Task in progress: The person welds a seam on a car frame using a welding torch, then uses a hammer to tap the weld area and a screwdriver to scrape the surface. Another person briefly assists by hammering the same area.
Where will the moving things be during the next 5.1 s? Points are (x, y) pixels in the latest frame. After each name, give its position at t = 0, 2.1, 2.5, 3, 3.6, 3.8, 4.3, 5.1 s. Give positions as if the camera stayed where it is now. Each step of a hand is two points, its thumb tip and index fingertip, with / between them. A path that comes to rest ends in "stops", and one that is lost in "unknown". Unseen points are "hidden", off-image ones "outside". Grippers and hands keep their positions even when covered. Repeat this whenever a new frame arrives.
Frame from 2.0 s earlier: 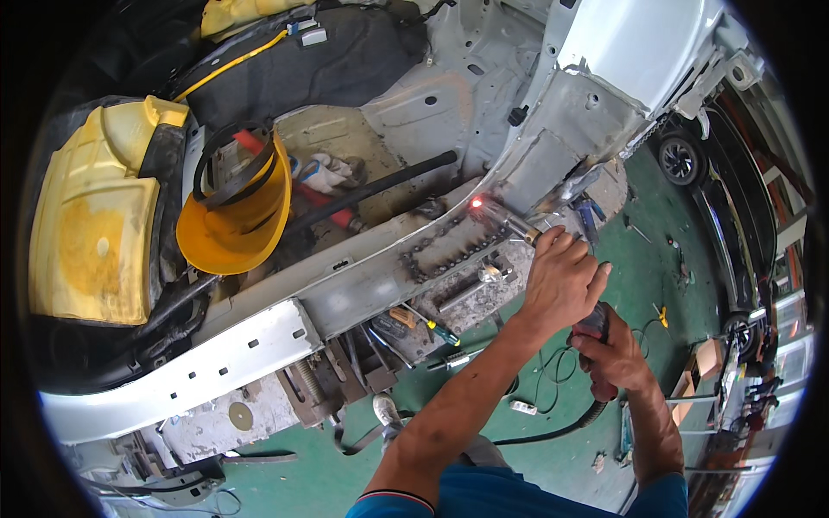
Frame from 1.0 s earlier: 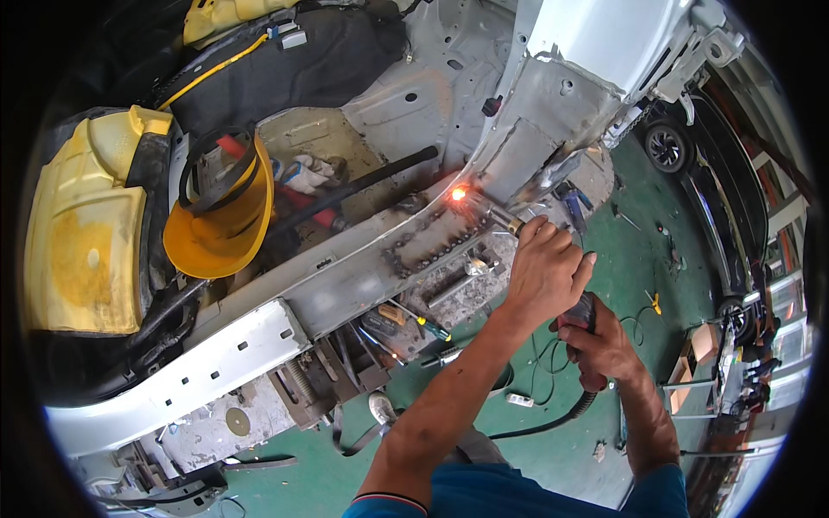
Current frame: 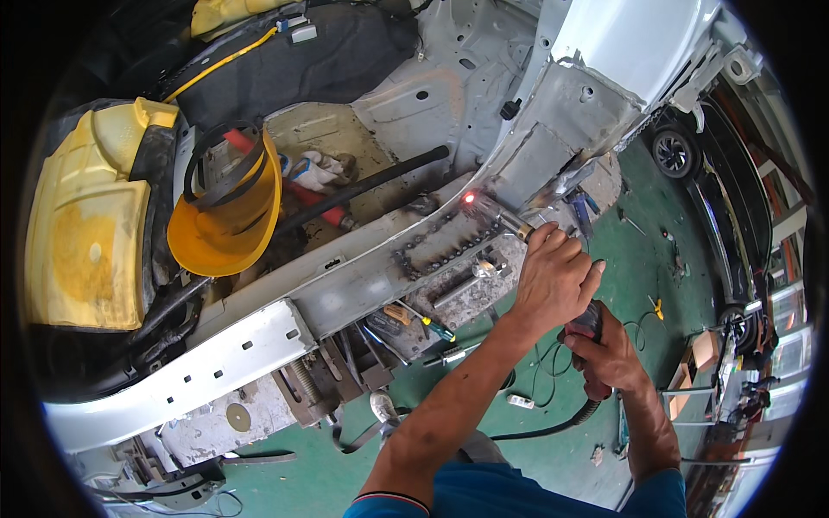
welding torch with red and black handle: (587, 320) (586, 325) (585, 319) (586, 321) (592, 342) (583, 361) (550, 384) (576, 323)
left hand: (600, 267)/(580, 274) (600, 273)/(580, 279) (598, 268)/(578, 276) (598, 269)/(577, 276) (610, 297)/(588, 301) (600, 317)/(578, 324) (562, 346)/(543, 354) (591, 273)/(571, 281)
right hand: (568, 338)/(576, 323) (567, 343)/(573, 328) (564, 339)/(570, 323) (566, 341)/(574, 328) (570, 359)/(576, 340) (558, 376)/(566, 351) (527, 398)/(539, 370) (557, 338)/(561, 318)

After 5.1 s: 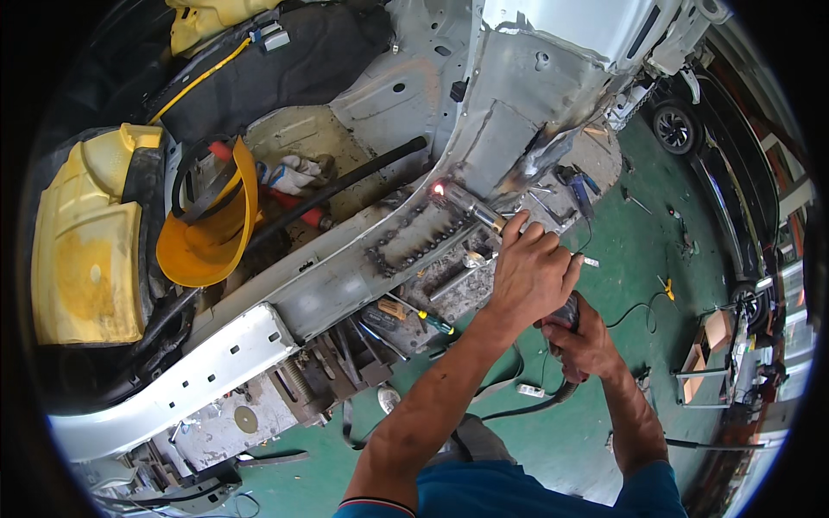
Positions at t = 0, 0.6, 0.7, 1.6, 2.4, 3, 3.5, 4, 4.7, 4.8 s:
welding torch with red and black handle: (565, 313) (567, 312) (567, 312) (566, 315) (519, 395) (442, 440) (428, 447) (420, 451) (460, 380) (475, 345)
left hand: (577, 259)/(556, 268) (579, 258)/(556, 269) (579, 257)/(556, 269) (581, 260)/(559, 268) (516, 376)/(495, 385) (438, 437)/(413, 449) (419, 441)/(399, 452) (412, 442)/(390, 452) (440, 420)/(438, 399) (413, 414)/(408, 396)
right hand: (545, 330)/(550, 308) (546, 332)/(554, 313) (546, 333)/(555, 313) (549, 335)/(556, 317) (497, 416)/(500, 387) (444, 455)/(430, 430) (428, 458)/(418, 433) (416, 459)/(412, 432) (461, 394)/(458, 372) (471, 359)/(471, 344)

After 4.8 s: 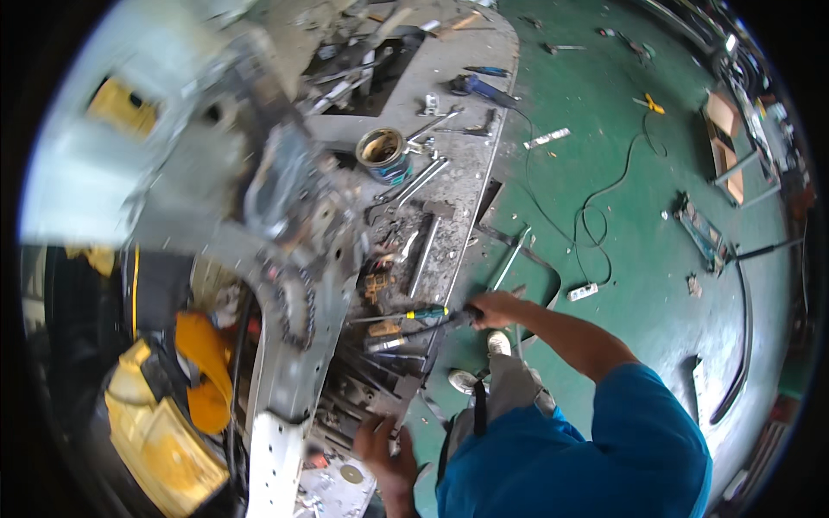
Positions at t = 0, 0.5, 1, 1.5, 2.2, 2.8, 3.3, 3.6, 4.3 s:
welding torch with red and black handle: (462, 317) (387, 246) (401, 250) stops
steel-handled chisel-peen hammer: (373, 380) (373, 380) (373, 380) (359, 376) (411, 366) (346, 294) (344, 282) (346, 351) (344, 286)
left hand: (405, 431)/(390, 420) (305, 454)/(301, 454) (327, 463)/(321, 460) (261, 420)/(243, 409) (270, 406)/(254, 396) (263, 404)/(255, 402) stops
right hand: (472, 329)/(467, 312) (386, 259)/(386, 253) (400, 279)/(401, 265) (370, 390)/(372, 385) (424, 388)/(434, 374) (380, 307)/(398, 284) (379, 285)/(397, 260) (386, 330)/(391, 292) (383, 290)/(398, 265)

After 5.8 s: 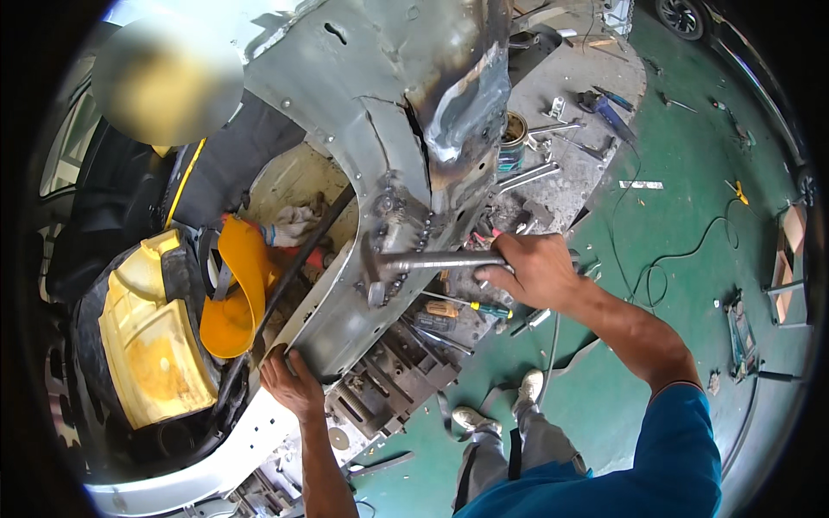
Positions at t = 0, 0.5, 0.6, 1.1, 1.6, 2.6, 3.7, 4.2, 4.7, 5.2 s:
steel-handled chisel-peen hammer: (435, 260) (454, 265) (448, 305) (464, 236) (508, 303) (506, 297) (482, 347) (499, 355) (528, 350) (530, 365)
right hand: (480, 282)/(505, 255) (491, 286)/(517, 267) (490, 295)/(514, 269) (485, 272)/(518, 254) (503, 337)/(510, 320) (499, 339)/(506, 327) (486, 395)/(498, 383) (498, 403)/(509, 394) (527, 394)/(541, 388) (539, 400)/(548, 393)

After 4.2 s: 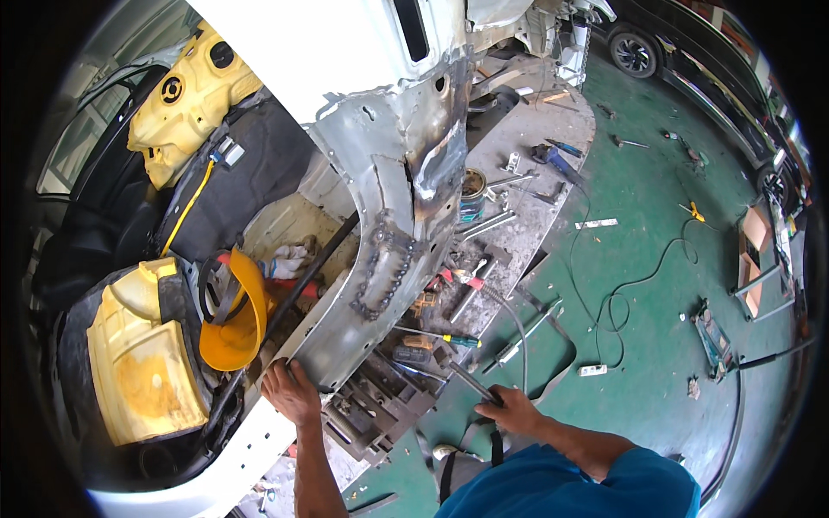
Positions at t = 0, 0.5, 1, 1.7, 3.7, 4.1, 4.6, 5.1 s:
welding torch with red and black handle: (460, 276) (460, 276) (460, 276) (460, 276) (513, 314) (579, 375) (452, 434) (480, 312)
steel-handled chisel-peen hammer: (473, 383) (499, 381) (505, 396) (472, 386) (392, 401) stops
right hand: (476, 409)/(485, 404) (503, 405)/(515, 400) (516, 417)/(523, 411) (491, 412)/(503, 408) (528, 337)/(531, 322) (578, 397)/(587, 383) (486, 428)/(488, 397) (491, 328)/(495, 318)

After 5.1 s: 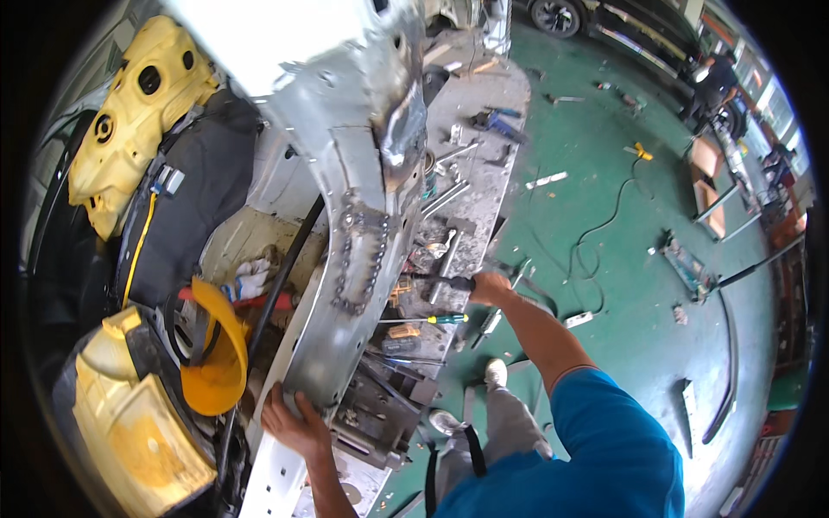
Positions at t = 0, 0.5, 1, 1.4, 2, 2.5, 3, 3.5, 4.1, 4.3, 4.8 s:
welding torch with red and black handle: (462, 284) (431, 257) stops
steel-handled chisel-peen hammer: (389, 387) (389, 387) (369, 383) (407, 365) (430, 204) (410, 164) (408, 177) (404, 174) (438, 216) (444, 208) (440, 216)
left hand: (297, 392)/(276, 384) (288, 406)/(262, 398) (294, 398)/(268, 392) (301, 386)/(278, 378) stops
right hand: (474, 298)/(475, 288) (435, 272)/(434, 258) (379, 392)/(380, 384) (426, 381)/(432, 374) (466, 223)/(485, 203) (450, 171)/(467, 146) (445, 189)/(462, 156) (444, 179)/(462, 149) (471, 229)/(492, 206) (473, 226)/(495, 207) (469, 245)/(494, 224)

